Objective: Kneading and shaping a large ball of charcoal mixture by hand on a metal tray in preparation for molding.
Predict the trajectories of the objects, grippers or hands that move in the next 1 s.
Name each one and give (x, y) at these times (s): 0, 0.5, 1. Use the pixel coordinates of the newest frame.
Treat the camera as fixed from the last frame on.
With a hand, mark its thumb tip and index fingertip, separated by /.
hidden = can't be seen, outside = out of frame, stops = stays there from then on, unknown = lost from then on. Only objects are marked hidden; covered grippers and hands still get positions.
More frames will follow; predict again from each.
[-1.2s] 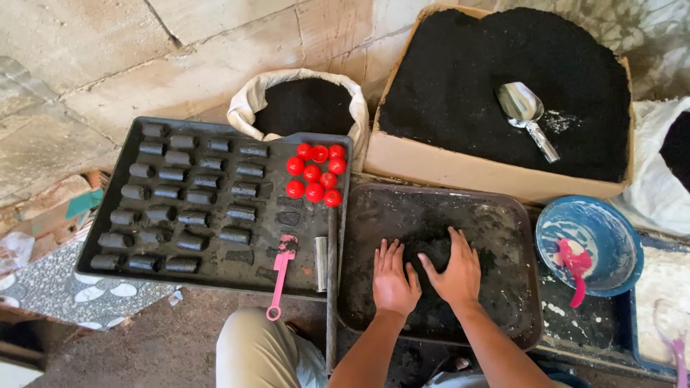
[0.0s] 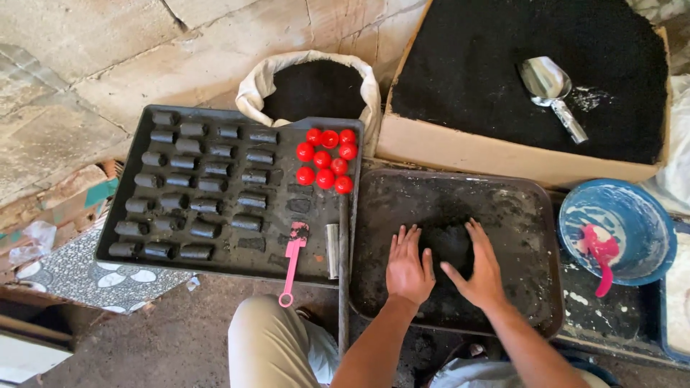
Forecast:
left hand: (428, 248)/(420, 231) (444, 258)/(423, 228) (447, 250)/(432, 225)
right hand: (440, 262)/(467, 223) (428, 281)/(443, 219) (444, 250)/(439, 230)

